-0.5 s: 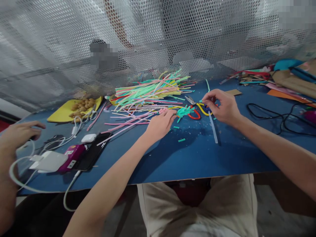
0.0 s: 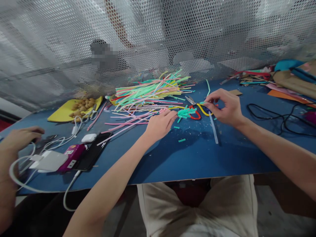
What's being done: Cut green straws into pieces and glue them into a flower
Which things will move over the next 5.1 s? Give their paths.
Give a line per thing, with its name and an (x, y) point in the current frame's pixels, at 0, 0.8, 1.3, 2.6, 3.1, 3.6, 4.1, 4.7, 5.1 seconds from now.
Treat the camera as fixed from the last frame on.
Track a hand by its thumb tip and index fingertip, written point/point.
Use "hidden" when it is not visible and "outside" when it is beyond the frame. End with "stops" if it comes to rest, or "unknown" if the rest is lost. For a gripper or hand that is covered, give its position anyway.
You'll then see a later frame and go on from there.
short green straw piece: (202, 103) (192, 116) (191, 116) (193, 112) (191, 112) (193, 112) (191, 113) (193, 110) hidden
right hand: (204, 103)/(205, 104) (195, 117)/(195, 117) (195, 117)/(194, 117) (197, 113)/(198, 114) (194, 115)/(195, 114) (195, 114)/(198, 114) (194, 115)/(193, 115) (197, 111)/(197, 114) (200, 108)/(200, 109)

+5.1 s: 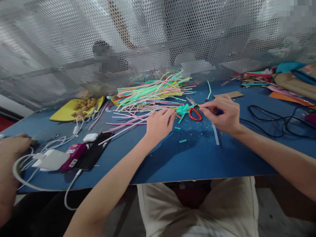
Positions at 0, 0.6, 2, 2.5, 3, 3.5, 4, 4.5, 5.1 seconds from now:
green straw flower: (184, 109) (167, 96) (182, 127) (185, 154) (188, 148) (191, 148) (189, 142) (186, 134) (184, 125)
left hand: (175, 114)/(174, 114) (161, 103)/(164, 107) (170, 121)/(172, 119) (182, 135)/(181, 133) (183, 135)/(182, 131) (186, 139)/(185, 131) (179, 130)/(181, 128) (176, 125)/(177, 124) (173, 122)/(175, 120)
right hand: (201, 109)/(201, 110) (203, 107)/(205, 108) (188, 130)/(192, 127) (189, 130)/(191, 126) (189, 129)/(195, 131) (188, 133)/(192, 133) (189, 130)/(189, 131) (191, 130)/(192, 132) (190, 130)/(187, 130)

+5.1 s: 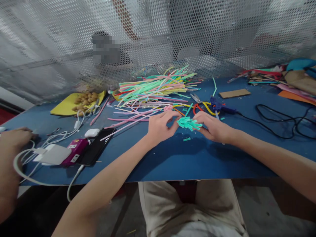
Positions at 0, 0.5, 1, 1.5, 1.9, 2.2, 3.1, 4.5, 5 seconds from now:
green straw flower: (189, 124) (187, 114) (186, 116) (194, 123) (197, 127) (198, 128) (198, 126) (199, 124) (192, 115)
left hand: (178, 120)/(180, 118) (179, 120)/(178, 112) (183, 122)/(177, 125) (190, 130)/(183, 131) (190, 132)/(188, 132) (191, 134)/(189, 134) (190, 132)/(187, 133) (187, 131)/(184, 132) (185, 125)/(181, 126)
right hand: (196, 128)/(193, 128) (193, 129)/(193, 128) (195, 129)/(203, 130) (192, 134)/(194, 128) (193, 131)/(194, 129) (192, 133)/(192, 130) (192, 134)/(192, 129) (190, 135)/(193, 127) (193, 127)/(193, 125)

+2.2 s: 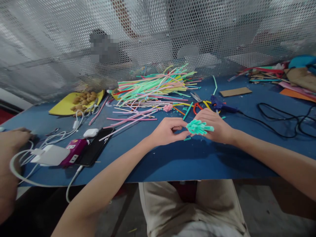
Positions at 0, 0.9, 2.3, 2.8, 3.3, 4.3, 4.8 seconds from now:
green straw flower: (198, 128) (198, 126) (200, 123) (192, 114) (193, 112) (145, 80) (174, 94)
left hand: (191, 133)/(189, 134) (191, 131)/(187, 132) (188, 130)/(184, 132) (186, 125)/(181, 126) (185, 124)/(183, 121) (145, 91)/(151, 97) (173, 107)/(170, 110)
right hand: (193, 132)/(192, 130) (192, 134)/(192, 129) (190, 135)/(194, 127) (193, 127)/(193, 124) (192, 131)/(188, 128) (192, 140)/(187, 142) (193, 144)/(189, 137)

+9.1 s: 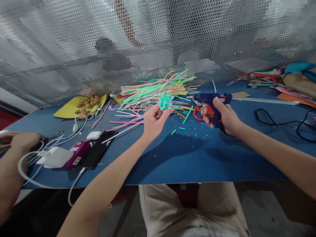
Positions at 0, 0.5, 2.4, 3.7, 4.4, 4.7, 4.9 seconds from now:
green straw flower: (165, 101) (162, 103) (163, 100) (197, 122) (196, 121) (196, 125) (194, 126)
blue hot glue gun: (212, 103) (208, 110) (202, 112) (216, 109) stops
left hand: (170, 109)/(162, 118) (170, 110)/(167, 116) (172, 110)/(170, 115) (189, 130)/(187, 129) (188, 130)/(187, 127) (184, 127)/(185, 125) (182, 127)/(183, 125)
right hand: (213, 98)/(207, 112) (210, 106)/(204, 124) (197, 117)/(198, 116) (192, 132)/(193, 121) (192, 132)/(192, 123) (204, 107)/(203, 105) (208, 105)/(208, 103)

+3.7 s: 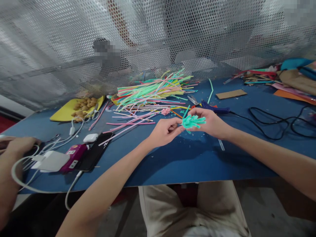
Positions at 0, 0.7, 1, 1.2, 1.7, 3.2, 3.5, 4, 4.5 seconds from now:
green straw flower: (193, 122) (192, 120) (192, 125) (191, 126) (190, 127) (189, 127) (189, 127) (188, 125) (187, 124)
short green straw piece: hidden hidden (200, 107) (202, 107) (197, 120) (193, 125) (192, 125) hidden hidden
left hand: (185, 130)/(184, 129) (184, 130)/(183, 127) (180, 127)/(181, 125) (179, 127)/(180, 125) (178, 128)/(181, 123) (176, 127)/(184, 122) (176, 127)/(183, 122) (176, 126)/(182, 121) (176, 125)/(180, 122)
right hand: (188, 132)/(189, 121) (188, 132)/(187, 123) (200, 106)/(199, 104) (203, 104)/(203, 103) (200, 119)/(200, 118) (196, 127)/(197, 129) (197, 127)/(197, 129) (197, 125)/(197, 128) (198, 125)/(196, 128)

